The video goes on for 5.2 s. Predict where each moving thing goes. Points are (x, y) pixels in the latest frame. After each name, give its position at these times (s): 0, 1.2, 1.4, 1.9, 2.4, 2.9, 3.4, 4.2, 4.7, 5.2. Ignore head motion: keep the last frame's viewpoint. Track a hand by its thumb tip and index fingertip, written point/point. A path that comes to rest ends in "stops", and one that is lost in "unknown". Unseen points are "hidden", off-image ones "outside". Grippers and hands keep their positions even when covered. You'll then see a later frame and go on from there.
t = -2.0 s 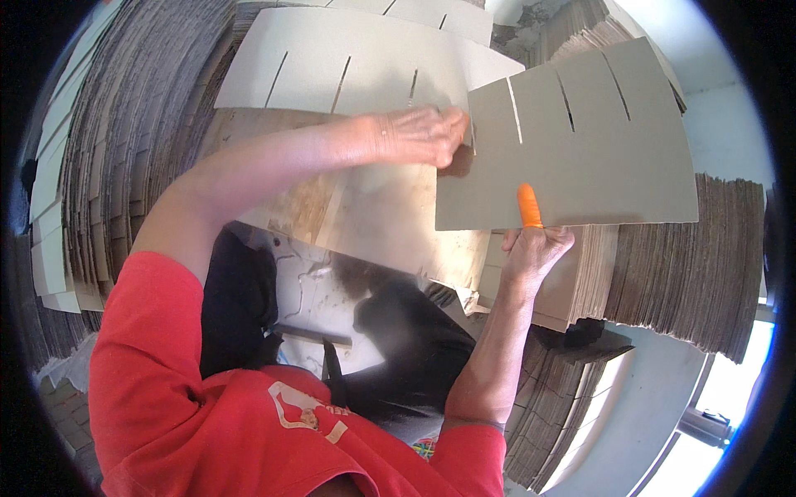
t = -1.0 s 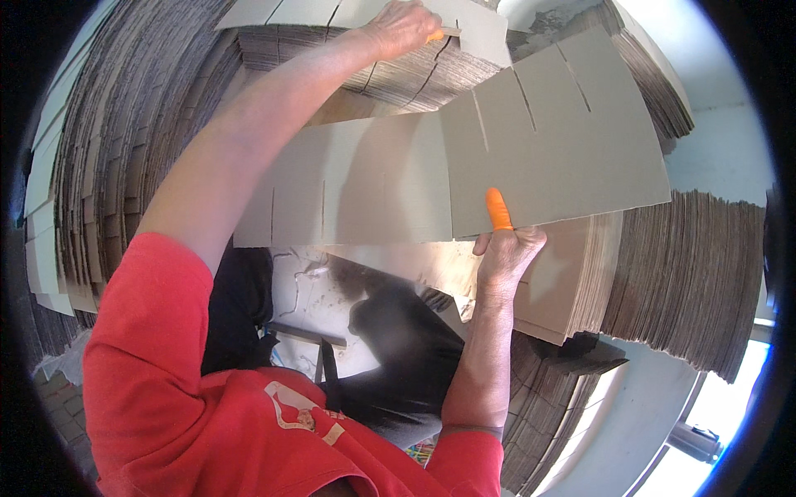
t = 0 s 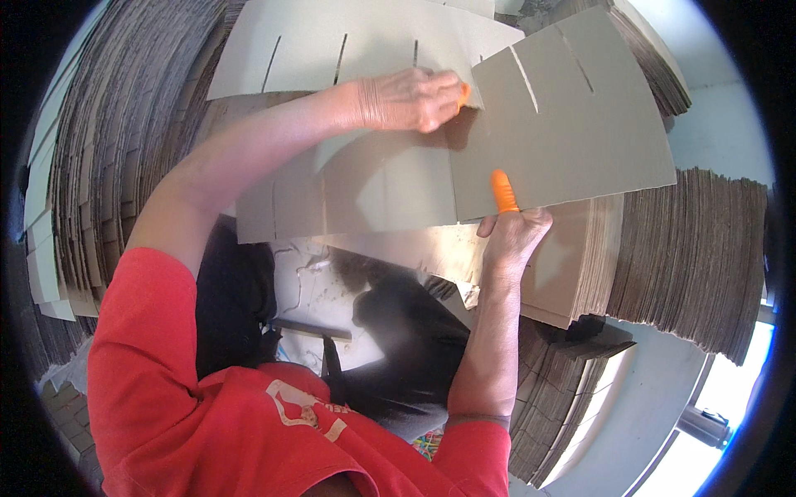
short slotted cardboard sheet: (556, 128) (529, 128) (530, 128) (537, 132) (544, 142) (544, 135) (534, 131) (542, 130) (564, 145) (468, 249)
long slotted cardboard sheet: (367, 180) hidden hidden hidden hidden hidden hidden hidden hidden (337, 259)
long slotted cardboard sheet: (367, 43) (351, 159) (356, 155) (362, 179) hidden hidden hidden hidden hidden (324, 255)
long slotted cardboard sheet: hidden (338, 6) (350, 10) (372, 50) (365, 148) (381, 153) (377, 157) (378, 163) (386, 214) (340, 194)
long slotted cardboard sheet: hidden hidden hidden hidden (408, 15) (352, 10) (367, 21) (361, 18) (397, 49) (342, 96)
left hand: (437, 107)/(445, 100) (389, 25)/(401, 11) (416, 28)/(430, 12) (442, 119)/(451, 107) (466, 184)/(478, 143) (384, 23)/(398, 10) (447, 45)/(461, 37) (437, 33)/(455, 23) (478, 121)/(498, 107) (449, 72)/(466, 58)
right hand: (509, 209)/(499, 178) (501, 218)/(483, 193) (502, 219)/(486, 195) (494, 213)/(488, 206) (533, 207)/(532, 190) (531, 213)/(527, 191) (517, 196)/(513, 185) (528, 212)/(521, 194) (532, 206)/(584, 187) (525, 98)/(517, 81)

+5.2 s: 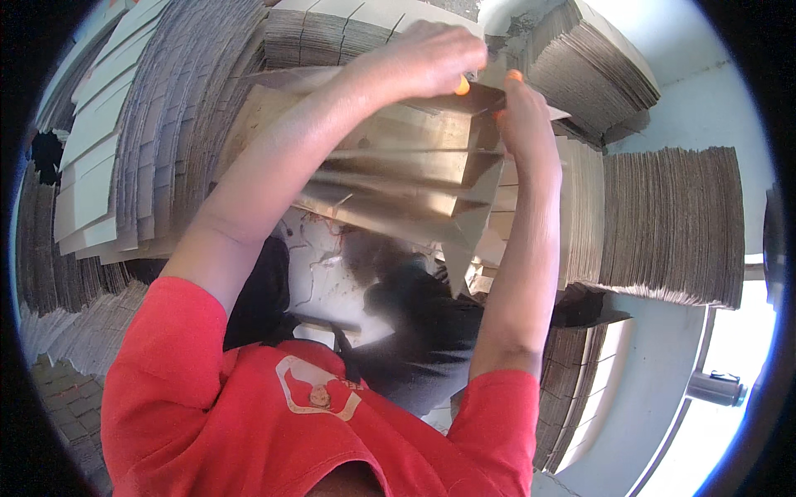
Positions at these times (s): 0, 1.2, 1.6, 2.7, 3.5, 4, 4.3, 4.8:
short slotted cardboard sheet: (479, 180) (486, 245) stops
long slotted cardboard sheet: (373, 214) (403, 182) (395, 196) (354, 184) (395, 192) (395, 192) (372, 192) (360, 186)
long slotted cardboard sheet: (379, 180) (294, 130) stops
long slotted cardboard sheet: (386, 152) (289, 100) stops
long slotted cardboard sheet: (386, 89) (298, 69) stops
short slotted cardboard sheet: hidden (585, 188) (539, 151) (457, 131) (427, 229) stops
short slotted cardboard sheet: hidden hidden hidden hidden (548, 209) (631, 184) (501, 125) (440, 112)
left hand: (460, 76)/(471, 67) (423, 110)/(429, 89) (404, 177)/(405, 177) (406, 180)/(406, 178) (397, 177)/(409, 144) (369, 171)/(374, 150) (362, 166)/(375, 162) (369, 167)/(375, 169)
right hand: (513, 97)/(507, 87) (593, 244)/(607, 245) (616, 200)/(636, 167) (526, 182)/(535, 138) (569, 236)/(590, 229) (624, 232)/(641, 234) (573, 162)/(597, 117) (502, 133)/(515, 80)

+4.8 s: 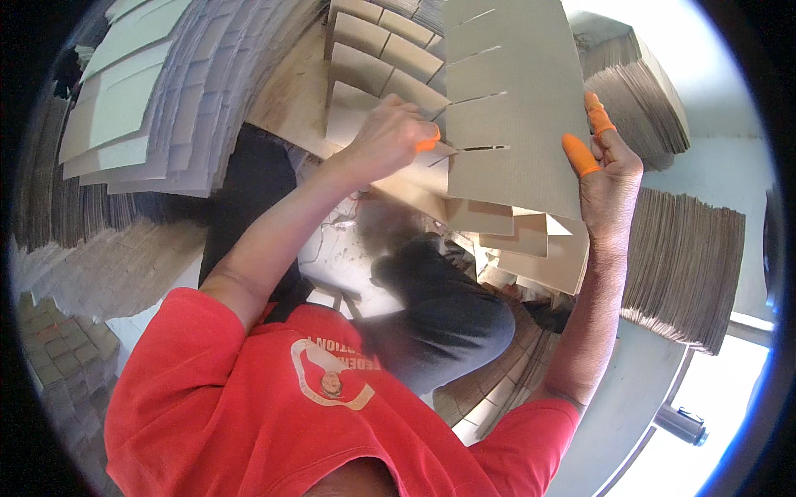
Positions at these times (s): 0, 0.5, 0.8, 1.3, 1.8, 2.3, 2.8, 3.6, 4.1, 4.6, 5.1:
short slotted cardboard sheet: (525, 234) (525, 234) (525, 234) (525, 234) (525, 234) (525, 234) (525, 234) (525, 234) (510, 220) (495, 207) hidden
long slotted cardboard sheet: (417, 155) (408, 143) (420, 149) (465, 169) (465, 169) (432, 147) (385, 141) (367, 132) (381, 123) (421, 143) hidden
long slotted cardboard sheet: (404, 87) (404, 87) (404, 87) (404, 87) (404, 87) (404, 87) (404, 87) (404, 87) (404, 87) (434, 99) hidden
long slotted cardboard sheet: (404, 52) (404, 52) (404, 52) (404, 52) (404, 52) (404, 52) (404, 52) (404, 52) (404, 52) (449, 74) hidden
long slotted cardboard sheet: (400, 22) (400, 22) (400, 22) (400, 22) (400, 22) (400, 22) (400, 22) (400, 22) (400, 22) (444, 44) hidden
short slotted cardboard sheet: (481, 217) (481, 217) (481, 217) (481, 217) (481, 217) (481, 217) (481, 217) (481, 217) (481, 217) (452, 178) hidden
short slotted cardboard sheet: (516, 106) (463, 110) (436, 184) (436, 184) (436, 184) (436, 184) (436, 184) (436, 184) (436, 184) (422, 156) hidden
short slotted cardboard sheet: hidden hidden hidden (569, 208) (578, 205) (654, 166) (476, 61) (436, 75) (412, 105) (392, 134) hidden
left hand: (421, 138)/(427, 141) (422, 138)/(435, 138) (428, 139)/(435, 132) (450, 141)/(464, 97) (397, 102)/(398, 71) (378, 104)/(383, 78) (379, 103)/(384, 97) (388, 104)/(392, 97) (393, 103)/(396, 96) (400, 110)/(443, 61) (455, 72)/(475, 68)
right hand: (565, 141)/(587, 98) (489, 138)/(491, 103) (506, 131)/(513, 117) (574, 256)/(592, 252) (592, 254)/(600, 253) (661, 220)/(675, 220) (542, 80)/(557, 41) (475, 75)/(478, 56) (415, 104)/(414, 96) (520, 140)/(525, 140) (496, 171)/(506, 155)

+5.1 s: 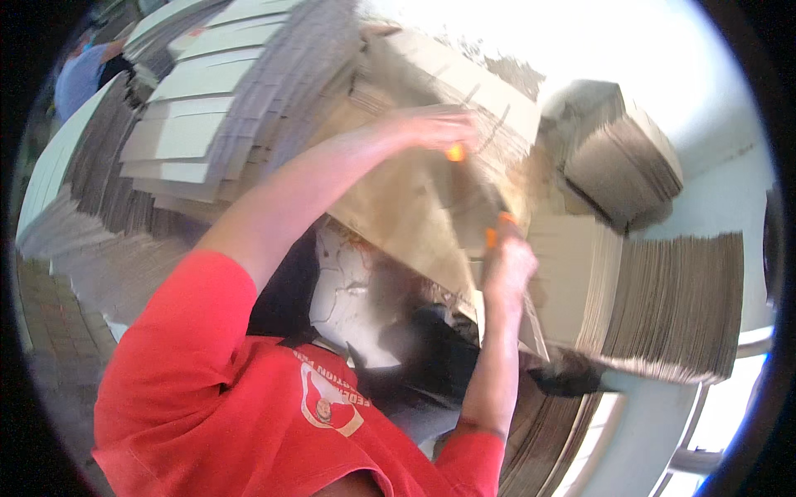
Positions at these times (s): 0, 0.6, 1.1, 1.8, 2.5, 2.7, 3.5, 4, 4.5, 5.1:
short slotted cardboard sheet: (560, 276) (560, 276) (554, 278) (650, 218) (562, 181) (562, 183) (571, 189) (579, 188) (563, 177) (563, 183)
long slotted cardboard sheet: hidden (458, 76) (458, 76) (458, 76) (462, 89) (459, 91) (450, 116) (435, 170) (439, 191) (440, 192)
long slotted cardboard sheet: hidden hidden hidden hidden hidden hidden hidden hidden (495, 104) (456, 97)
left hand: (456, 150)/(473, 146) outside (300, 3)/outside (479, 107)/(487, 87) (487, 107)/(484, 104) (494, 119)/(498, 116) (481, 157)/(490, 152) (476, 254)/(481, 248) (479, 101)/(479, 89) (501, 122)/(512, 117)
right hand: (492, 237)/(501, 223) (567, 315)/(588, 310) (579, 312)/(593, 308) (608, 288)/(604, 306) (556, 240)/(551, 235) (555, 240)/(549, 234) (555, 255)/(547, 244) (543, 259)/(540, 246) (530, 253)/(524, 249) (528, 250)/(524, 228)

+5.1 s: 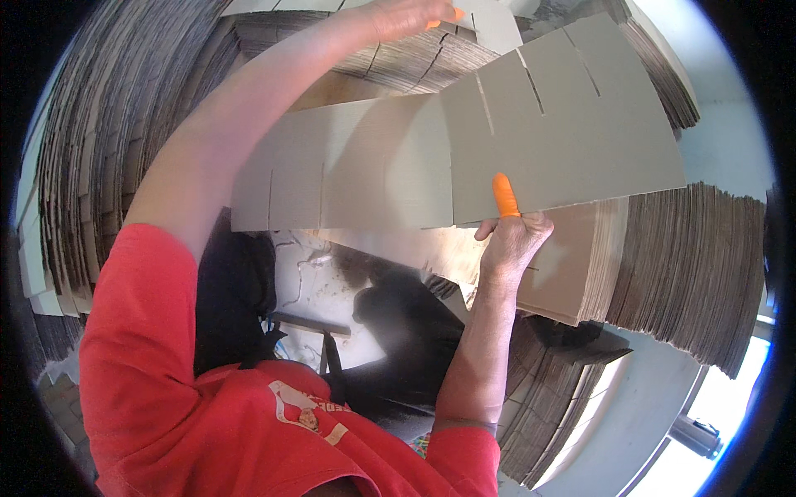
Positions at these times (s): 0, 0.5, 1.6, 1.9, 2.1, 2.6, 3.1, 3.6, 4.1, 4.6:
short slotted cardboard sheet: (557, 128) (564, 127) (541, 134) (540, 139) (540, 132) (547, 138) (551, 139) (556, 137) (556, 135) (552, 129)
long slotted cardboard sheet: (354, 164) (356, 172) hidden hidden hidden hidden hidden hidden (359, 237) (358, 239)
long slotted cardboard sheet: (367, 6) (358, 30) (360, 164) (365, 167) (360, 167) (367, 186) (372, 206) (373, 227) (383, 231) (382, 231)
long slotted cardboard sheet: hidden hidden (438, 11) (361, 16) (366, 27) (370, 58) (370, 82) (363, 102) (382, 157) (382, 154)
left hand: (441, 26)/(457, 18) (431, 61)/(447, 48) (407, 14)/outside (435, 35)/(438, 23) (441, 62)/(447, 55) (450, 119)/(451, 110) (443, 136)/(456, 123) (449, 170)/(455, 160) (440, 23)/outside (414, 10)/(410, 8)
right hand: (505, 215)/(495, 186) (510, 216)/(497, 185) (513, 220)/(496, 203) (509, 223)/(494, 200) (507, 220)/(493, 195) (519, 205)/(518, 208) (531, 226)/(530, 216) (526, 219)/(525, 211) (521, 216)/(525, 203) (523, 211)/(523, 192)

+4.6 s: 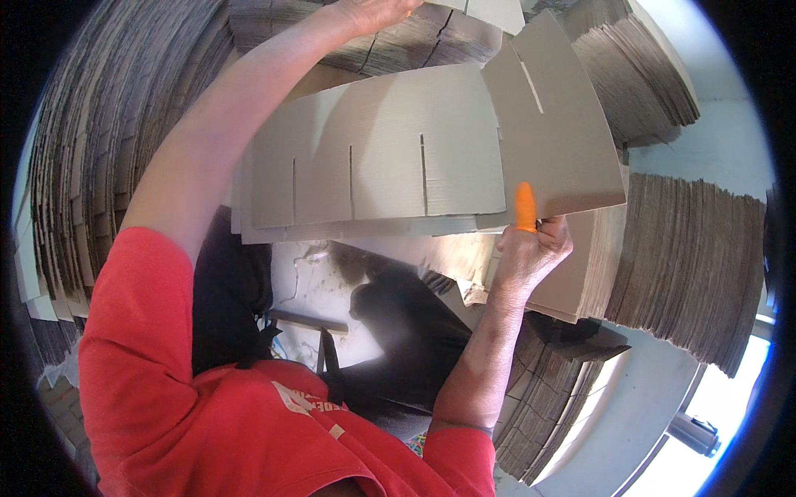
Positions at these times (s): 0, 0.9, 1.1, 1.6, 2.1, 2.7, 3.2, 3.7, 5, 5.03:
short slotted cardboard sheet: (553, 124) (546, 118) (555, 121) (507, 175) (494, 222) (500, 197) (502, 210) (482, 311) stops
long slotted cardboard sheet: (354, 236) (354, 232) (351, 238) (374, 255) (371, 188) (376, 175) (377, 175) (342, 220) stops
long slotted cardboard sheet: (379, 227) (381, 223) (378, 228) (371, 219) (392, 158) (403, 144) (397, 146) (408, 178) (328, 169) (327, 169)
long slotted cardboard sheet: (379, 149) (382, 154) (386, 180) (366, 184) (390, 141) (406, 122) (398, 118) (294, 112) stops
long slotted cardboard sheet: (454, 6) (358, 3) (376, 39) (331, 76) (385, 101) (402, 88) (397, 81) (298, 81) stops
short slotted cardboard sheet: hidden hidden hidden hidden hidden (570, 216) (570, 216) (597, 197) (523, 189) (522, 187)
left hand: (413, 3)/(409, 0) (464, 45)/(480, 41) (482, 108)/(502, 101) (493, 103)/(499, 99) (352, 109)/(355, 87) (350, 92)/(345, 89) (305, 108)/(326, 79) (374, 155)/(384, 118) (364, 143)/(363, 140) (361, 145)/(362, 144)
right hand: (524, 208)/(524, 189) (519, 190)/(523, 185) (526, 187)/(530, 193) (543, 144)/(542, 136) (564, 173)/(571, 167) (524, 271)/(530, 243) (576, 269)/(605, 262) (602, 254)/(603, 263) (592, 245)/(636, 211) (591, 243)/(634, 209)

